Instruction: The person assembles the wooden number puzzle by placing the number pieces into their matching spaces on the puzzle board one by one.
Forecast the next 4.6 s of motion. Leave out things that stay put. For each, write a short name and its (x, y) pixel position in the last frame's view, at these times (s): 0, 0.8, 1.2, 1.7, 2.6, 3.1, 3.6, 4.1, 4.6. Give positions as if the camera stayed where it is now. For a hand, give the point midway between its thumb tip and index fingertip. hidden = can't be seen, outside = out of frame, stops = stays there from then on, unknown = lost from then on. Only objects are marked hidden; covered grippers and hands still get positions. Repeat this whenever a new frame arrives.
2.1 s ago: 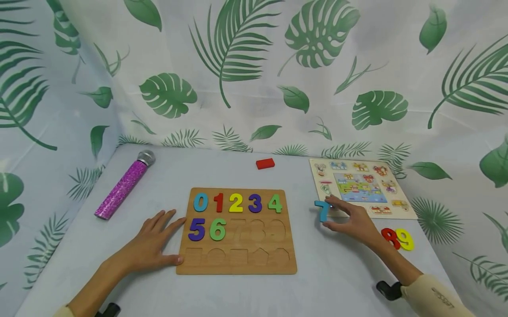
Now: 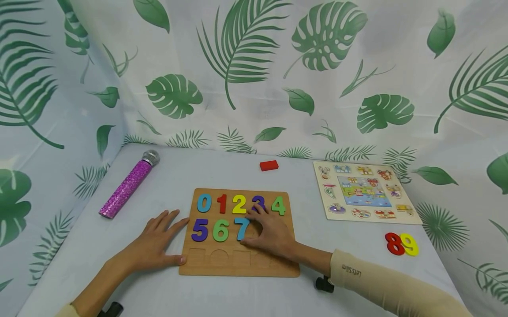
red number 8 piece: (395, 244) (395, 244) (395, 244) (395, 244) (395, 244) (395, 242) (392, 242) (388, 239) (353, 226)
right hand: (251, 227) (251, 229) (251, 229) (261, 221) (383, 232) (402, 242) (400, 240) (396, 237) (362, 226)

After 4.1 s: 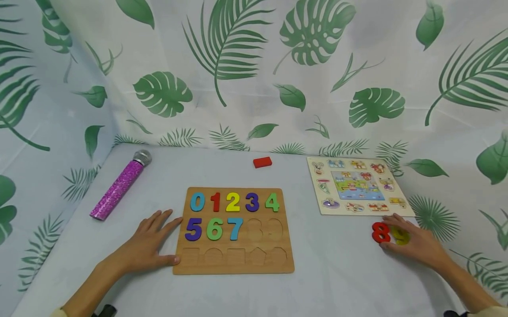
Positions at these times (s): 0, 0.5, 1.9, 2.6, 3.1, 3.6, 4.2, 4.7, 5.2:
red number 8 piece: (381, 232) (346, 221) (256, 228) stops
right hand: (389, 230) (355, 220) (264, 227) (263, 227) (264, 228) (308, 211) (392, 226) (402, 233) (406, 233)

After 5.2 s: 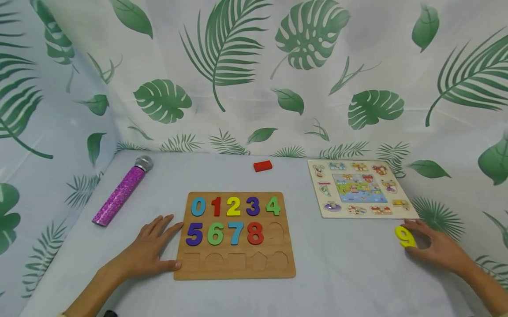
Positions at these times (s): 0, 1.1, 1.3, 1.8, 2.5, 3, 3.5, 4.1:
yellow number 9 piece: (406, 237) (383, 230) (364, 227) (316, 226) (281, 230) (276, 231) stops
right hand: (409, 236) (391, 229) (373, 227) (326, 226) (290, 230) (286, 230) stops

